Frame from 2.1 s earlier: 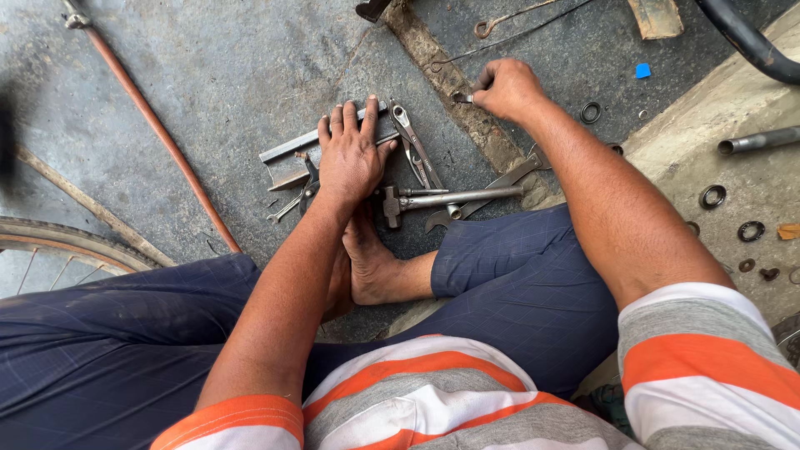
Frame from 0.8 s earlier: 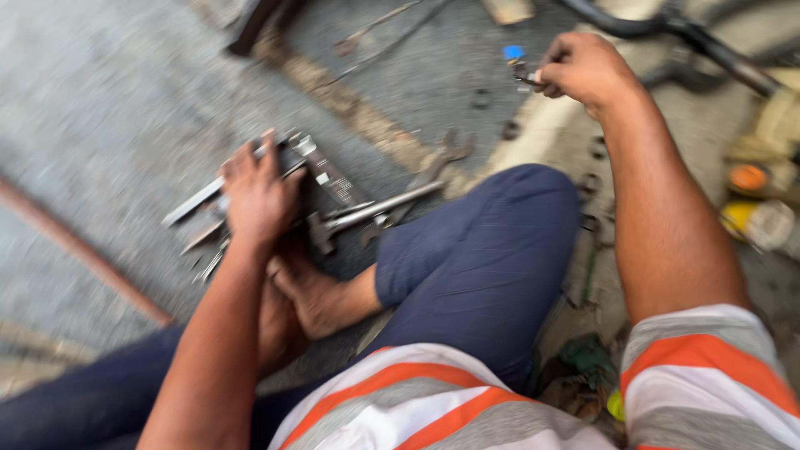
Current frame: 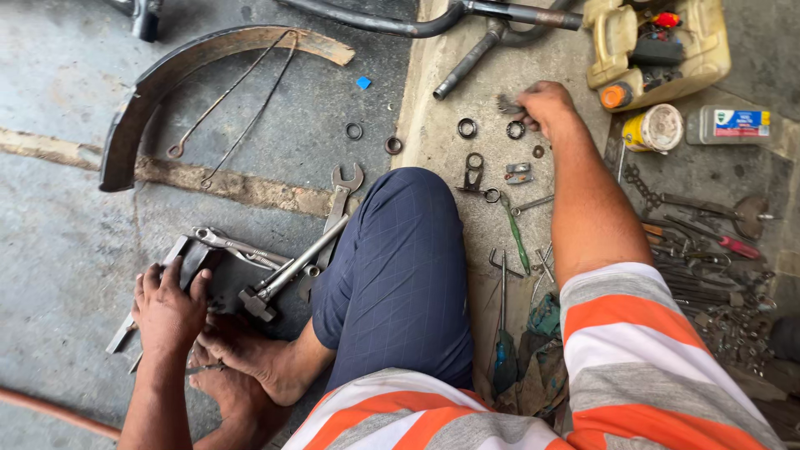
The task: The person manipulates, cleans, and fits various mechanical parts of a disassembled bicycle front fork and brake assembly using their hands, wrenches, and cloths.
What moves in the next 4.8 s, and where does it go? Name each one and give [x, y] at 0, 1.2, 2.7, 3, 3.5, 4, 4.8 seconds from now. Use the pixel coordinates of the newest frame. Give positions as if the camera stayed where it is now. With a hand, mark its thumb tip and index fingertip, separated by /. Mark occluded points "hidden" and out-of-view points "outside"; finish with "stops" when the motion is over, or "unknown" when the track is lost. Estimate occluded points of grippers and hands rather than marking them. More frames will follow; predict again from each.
ball bearing retainer ring: [515, 129] [511, 109] [521, 106] [515, 106] [518, 119] [514, 119] [515, 126]
left hand: [207, 274]/[177, 257] [216, 285]/[196, 268] [225, 294]/[204, 277] stops
right hand: [521, 99]/[520, 100] [506, 120]/[510, 112] [525, 109]/[526, 100] [517, 111]/[519, 100] [523, 110]/[518, 112] [527, 124]/[519, 110] [523, 125]/[507, 121]

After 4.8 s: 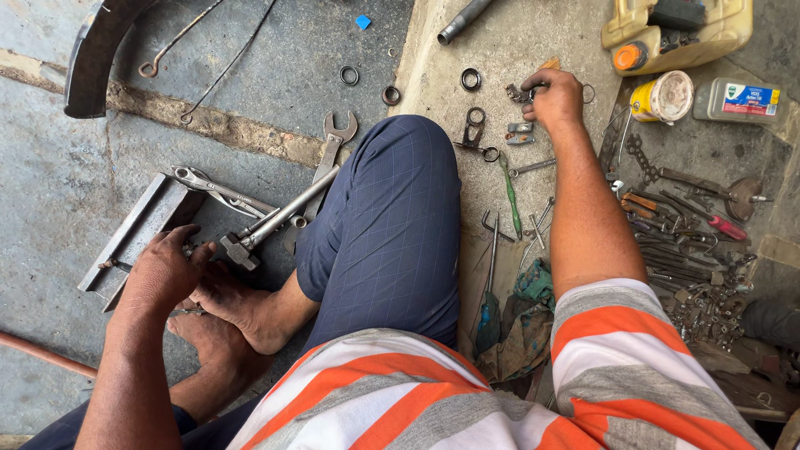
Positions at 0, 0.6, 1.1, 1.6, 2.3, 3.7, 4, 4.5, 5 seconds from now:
black bicycle brake caliper: hidden hidden hidden hidden [39, 394] outside outside outside outside
ball bearing retainer ring: [530, 93] [538, 80] [513, 91] stops
dirty green cloth: [531, 300] [531, 300] [531, 300] [531, 300] [486, 290] hidden hidden hidden hidden
left hand: [214, 246]/[192, 227] [213, 246]/[193, 226] [161, 202]/[177, 186] outside/[164, 347] outside [72, 299]/[71, 270] [66, 292]/[77, 270] [63, 296]/[88, 275] [68, 279]/[121, 285]
right hand: [541, 90]/[524, 84] [549, 79]/[547, 64] [525, 156]/[539, 136] [483, 251]/[500, 240] [490, 260]/[514, 242] [157, 302]/[96, 236] [139, 301]/[82, 248] [132, 315]/[115, 279] [104, 300]/[121, 290]

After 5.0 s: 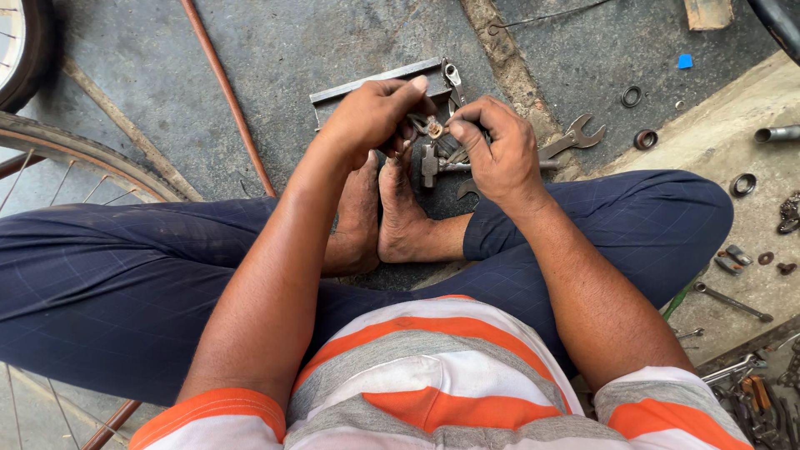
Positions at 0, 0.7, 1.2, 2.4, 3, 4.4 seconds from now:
black bicycle brake caliper: [419, 122] [435, 116] [428, 120] [407, 131] [397, 83] [432, 90]
left hand: [421, 83]/[426, 116] [429, 69]/[423, 136] [428, 67]/[422, 134] [401, 34]/[417, 101] outside/[386, 37] [367, 25]/[398, 85]
right hand: [453, 121]/[458, 123] [464, 104]/[471, 112] [467, 104]/[471, 118] [506, 98]/[502, 89] [420, 192]/[453, 195] [437, 125]/[447, 97]

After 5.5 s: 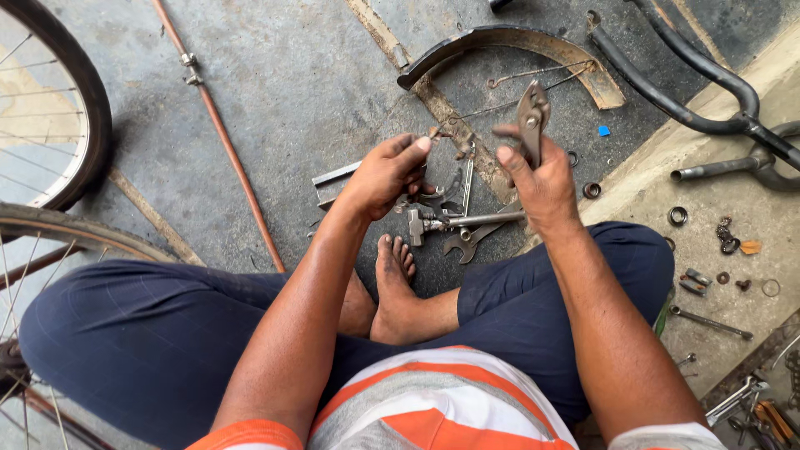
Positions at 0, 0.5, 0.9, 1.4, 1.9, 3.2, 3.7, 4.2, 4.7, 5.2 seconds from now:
black bicycle brake caliper: [422, 175] [418, 173] [424, 167] [448, 161] [463, 157] [472, 164] [467, 161] [468, 162] [468, 168] [473, 173]
steel pliers: [532, 122] [515, 165] [515, 185] [525, 165] [509, 193] [528, 183] [530, 179] [535, 174] [526, 175] [532, 177]
left hand: [427, 140]/[428, 155] [414, 133]/[419, 156] [413, 133]/[425, 145] [409, 130]/[429, 157] [437, 134]/[429, 159] [420, 133]/[453, 145] [396, 120]/[467, 142] [395, 124]/[469, 141] [437, 155]/[458, 144] [463, 197]/[457, 187]
right hand: [497, 150]/[493, 132] [478, 198]/[494, 183] [479, 220]/[500, 180] [491, 193]/[496, 193] [515, 186]/[481, 198] [518, 193]/[495, 197] [522, 185]/[493, 191] [525, 181]/[502, 185] [512, 188]/[497, 190] [510, 186]/[497, 186]

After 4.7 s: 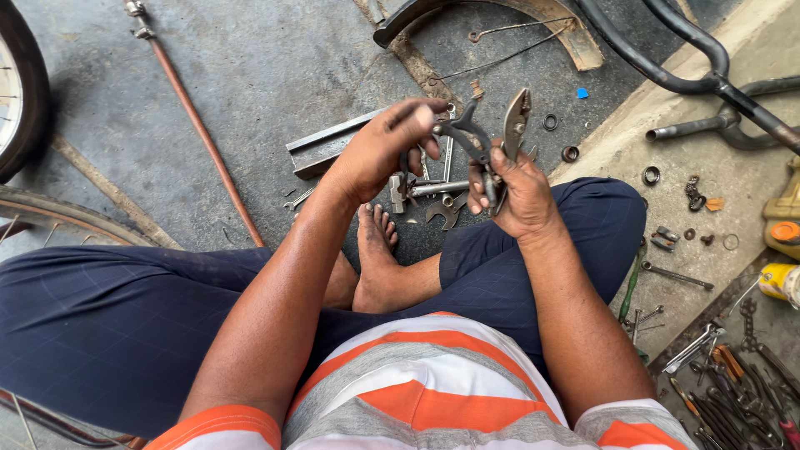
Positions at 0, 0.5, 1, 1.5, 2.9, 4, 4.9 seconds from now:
black bicycle brake caliper: [455, 130] [459, 136] [378, 95] [375, 96] [295, 98] [324, 84] [352, 96]
steel pliers: [512, 135] [517, 139] [465, 135] [453, 126] stops
small silver wrench: [430, 171] [430, 171] [430, 171] hidden [283, 13] [227, 39] [132, 103]
left hand: [425, 114]/[443, 106] [451, 160]/[443, 152] [364, 87]/[389, 107] [380, 117]/[388, 113] [307, 116]/[319, 106] [330, 105]/[333, 98] [331, 100]/[349, 123]
right hand: [498, 150]/[484, 152] [496, 149]/[482, 150] [476, 155]/[481, 137] [417, 161]/[427, 147] [341, 74]/[332, 59] [352, 111]/[352, 95] [370, 130]/[379, 108]

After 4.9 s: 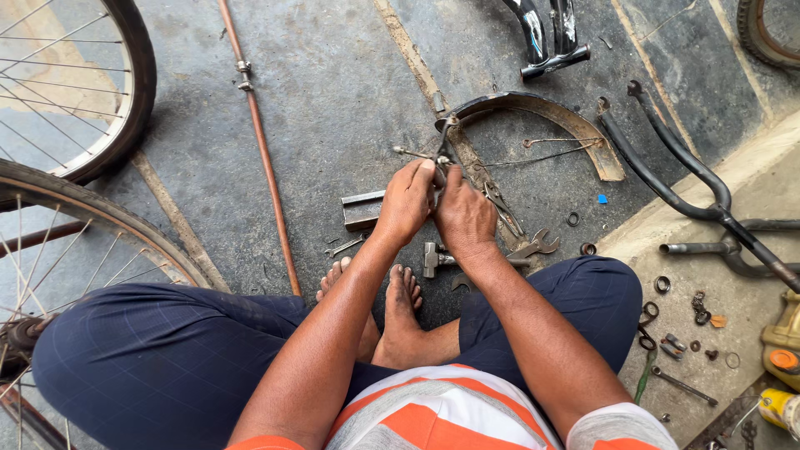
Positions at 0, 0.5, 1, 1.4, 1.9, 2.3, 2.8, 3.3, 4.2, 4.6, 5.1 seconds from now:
black bicycle brake caliper: [440, 162] [447, 174] [445, 201] [431, 196] [450, 170] [464, 165] [468, 174] [451, 196] [483, 201] [480, 197] [482, 189]
small silver wrench: [444, 175] [455, 183] [476, 203] [474, 187] [532, 190] [477, 190] [479, 192] [517, 177] [506, 246] [535, 213] [482, 222]
left hand: [429, 164]/[436, 184] [435, 165]/[440, 191] [444, 195]/[438, 214] [429, 188]/[428, 204] [428, 163]/[440, 185] [440, 161]/[450, 187] [451, 173]/[452, 198] [448, 183]/[442, 202] [462, 183]/[455, 209] [465, 181]/[459, 209] [465, 177]/[459, 202]
right hand: [444, 192]/[457, 175] [459, 185]/[462, 160] [472, 210]/[489, 200] [484, 198]/[484, 192] [540, 210]/[529, 190] [478, 204]/[477, 189] [487, 206]/[487, 193] [533, 186]/[529, 178] [503, 217]/[496, 231] [513, 212]/[517, 214] [475, 213]/[467, 211]

